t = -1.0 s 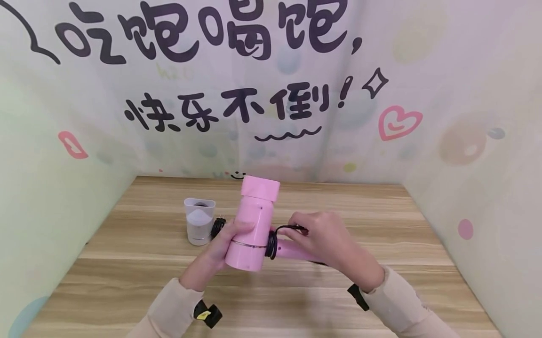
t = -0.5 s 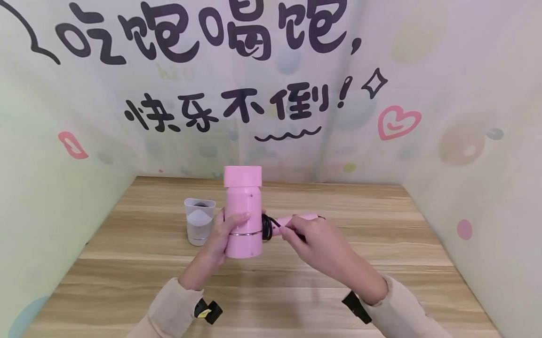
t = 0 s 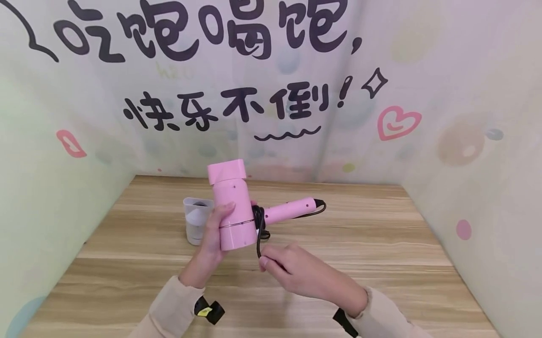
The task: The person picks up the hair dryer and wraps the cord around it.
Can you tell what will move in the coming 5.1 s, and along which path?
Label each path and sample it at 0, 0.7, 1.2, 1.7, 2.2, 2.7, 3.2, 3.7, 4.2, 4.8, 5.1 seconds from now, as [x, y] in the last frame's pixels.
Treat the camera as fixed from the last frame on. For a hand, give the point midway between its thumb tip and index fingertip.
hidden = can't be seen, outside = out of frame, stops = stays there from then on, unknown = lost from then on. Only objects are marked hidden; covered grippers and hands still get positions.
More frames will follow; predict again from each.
pink hair dryer with black cord: [236, 210] [238, 210] [242, 212] [244, 217] [249, 224] [252, 232] [257, 240] [256, 232] [254, 227] [247, 218] [245, 212]
left hand: [238, 201] [237, 196] [241, 197] [250, 203] [257, 215] [260, 226] [264, 234] [261, 227] [257, 220] [250, 209] [246, 203]
right hand: [263, 265] [269, 263] [273, 246] unknown

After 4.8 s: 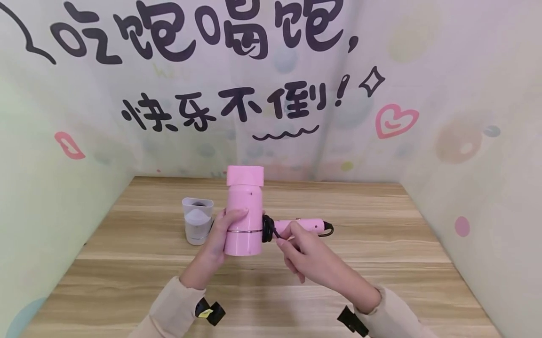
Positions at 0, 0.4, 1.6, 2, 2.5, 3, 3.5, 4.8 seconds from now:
pink hair dryer with black cord: [246, 218] [244, 212] [252, 240] [261, 253] [272, 249] [286, 222] [290, 211] hidden
right hand: [276, 245] [266, 255] [278, 245] [276, 266] [280, 249] [298, 225] [300, 216] unknown

